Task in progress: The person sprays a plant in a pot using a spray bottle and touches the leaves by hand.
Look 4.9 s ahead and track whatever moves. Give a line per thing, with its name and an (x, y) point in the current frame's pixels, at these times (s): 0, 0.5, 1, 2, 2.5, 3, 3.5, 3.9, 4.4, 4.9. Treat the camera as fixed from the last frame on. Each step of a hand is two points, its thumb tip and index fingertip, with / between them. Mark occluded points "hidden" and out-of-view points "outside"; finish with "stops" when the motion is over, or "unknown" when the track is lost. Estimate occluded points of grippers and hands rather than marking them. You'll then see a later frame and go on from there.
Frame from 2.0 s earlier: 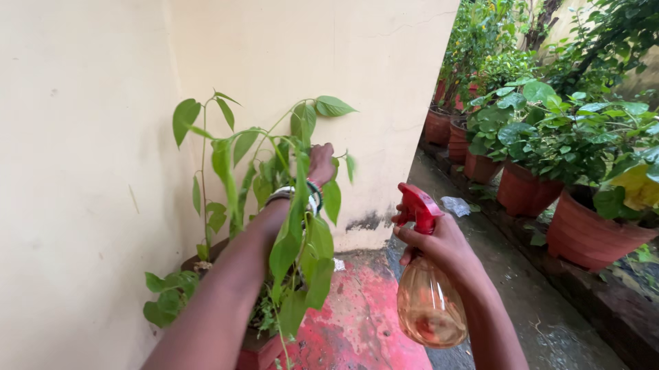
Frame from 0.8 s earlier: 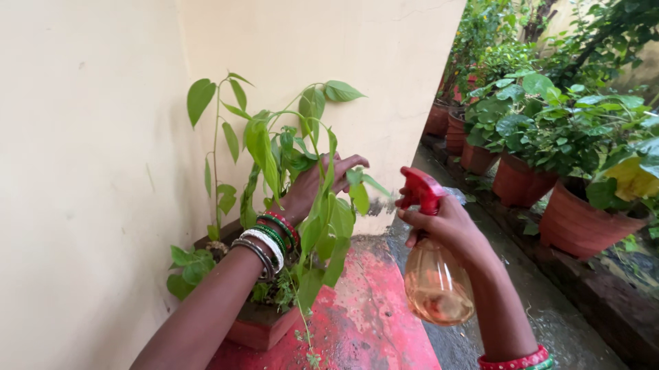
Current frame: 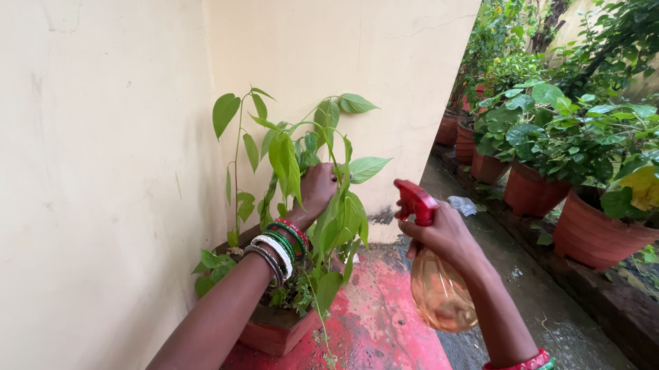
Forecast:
left hand: (347, 176)/(342, 175) (345, 176)/(342, 172) (346, 175)/(340, 175) (342, 175)/(338, 176) (346, 177)/(343, 170) (345, 179)/(353, 166) (343, 180)/(351, 167) stops
right hand: (401, 227)/(402, 207) (401, 224)/(403, 209) (390, 227)/(400, 225) (397, 222)/(404, 215) (410, 218)/(415, 214) (408, 223)/(412, 209) (391, 226)/(401, 226) (391, 229)/(401, 228) (404, 223)/(413, 217) (405, 224)/(411, 216)

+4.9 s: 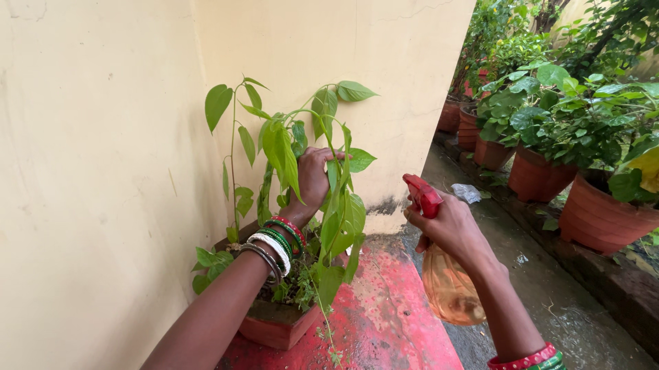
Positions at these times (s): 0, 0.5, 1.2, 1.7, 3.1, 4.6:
right hand: (407, 213)/(414, 204) (399, 216)/(408, 215) (392, 222)/(400, 222) (395, 220)/(402, 220) (406, 219)/(415, 218) (406, 219)/(415, 218)

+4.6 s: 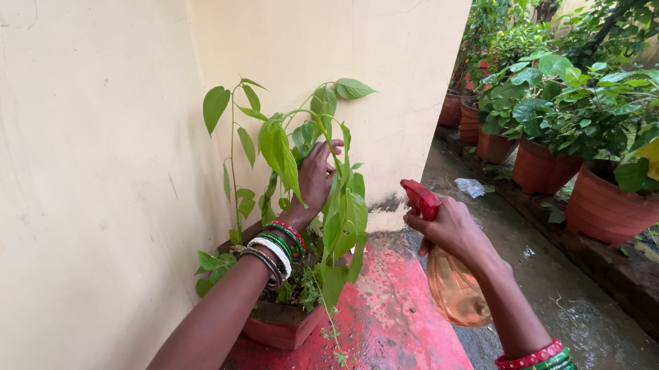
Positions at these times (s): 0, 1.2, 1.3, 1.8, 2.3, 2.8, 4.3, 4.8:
right hand: (407, 218)/(416, 217) (399, 215)/(409, 213) (396, 215)/(408, 216) (400, 215)/(410, 213) (399, 217)/(410, 215) (397, 218)/(408, 214) (409, 222)/(424, 227) (407, 223)/(423, 231)

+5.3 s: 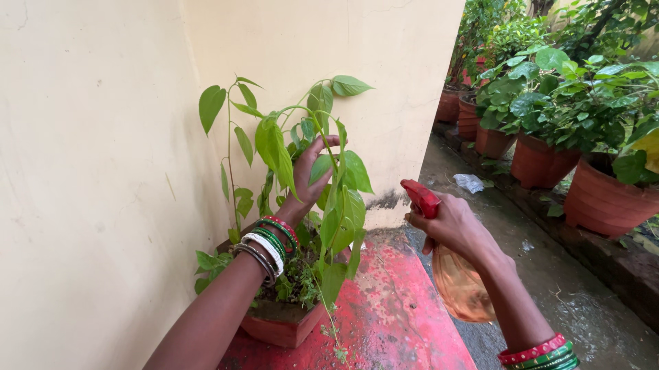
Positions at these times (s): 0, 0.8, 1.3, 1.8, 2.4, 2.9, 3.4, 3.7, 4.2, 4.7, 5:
left hand: (331, 166)/(342, 141) (335, 167)/(332, 152) (343, 162)/(340, 152) (346, 157)/(360, 162) (362, 173)/(358, 177) (361, 174)/(354, 158) (359, 169)/(357, 162) (359, 168)/(358, 168) (357, 166)/(354, 171) (354, 163)/(347, 171) (354, 163)/(344, 170)
right hand: (408, 217)/(422, 220) (405, 214)/(421, 220) (407, 213)/(417, 213) (406, 211)/(416, 211) (406, 211)/(415, 211) (399, 217)/(398, 193) (395, 215)/(401, 206) (411, 205)/(419, 193) (414, 210)/(425, 212) (412, 213)/(422, 214) (407, 211)/(418, 213)

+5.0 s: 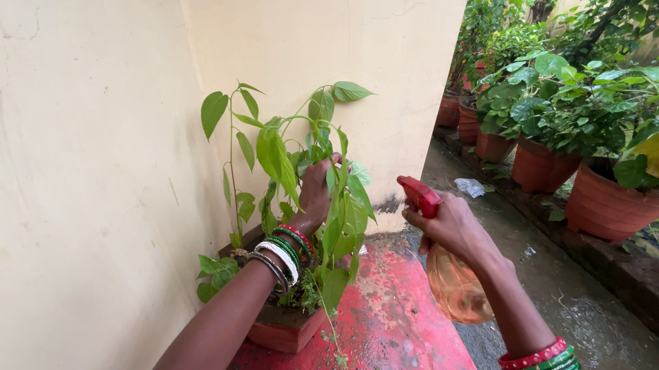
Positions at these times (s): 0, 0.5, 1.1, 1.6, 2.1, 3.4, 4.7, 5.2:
amber spray bottle with red trigger head: (450, 258) (449, 255) (437, 249) (428, 198) (424, 181) (298, 116) (257, 234) (256, 238)
left hand: (351, 166)/(341, 172) (353, 168)/(348, 164) (322, 189)/(326, 188) (278, 201)/(271, 193) (291, 208)/(279, 208) (207, 108)/(204, 106) (206, 145)/(204, 136) (213, 152)/(208, 139)
right hand: (404, 213)/(415, 215) (404, 209)/(414, 209) (392, 203)/(399, 195) (380, 142)/(391, 101) (395, 135)/(407, 92) (237, 24)/outside (230, 184)/(245, 178) (226, 186)/(240, 180)

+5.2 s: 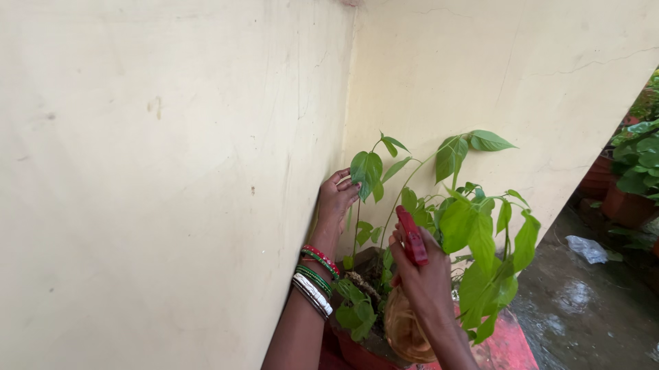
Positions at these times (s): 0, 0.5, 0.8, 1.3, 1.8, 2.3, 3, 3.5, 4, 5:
amber spray bottle with red trigger head: (411, 293) (418, 293) (408, 302) (411, 305) (415, 311) (415, 311) (415, 311) (415, 315) (417, 316) (422, 314)
left hand: (360, 185)/(354, 171) (359, 193)/(352, 173) (357, 193)/(352, 174) (358, 191)/(351, 173) (360, 191)/(355, 172) (361, 190)/(354, 171) (361, 191)/(355, 171) (360, 190)/(349, 166) (361, 182)/(360, 171) (345, 201)/(336, 200)
right hand: (393, 240)/(399, 230) (402, 238)/(405, 230) (390, 251)/(396, 247) (390, 257)/(402, 249) (390, 262)/(403, 253) (393, 260)/(405, 251) (393, 260)/(407, 249) (388, 264)/(398, 271) (389, 263)/(398, 270) (392, 256)/(401, 232)

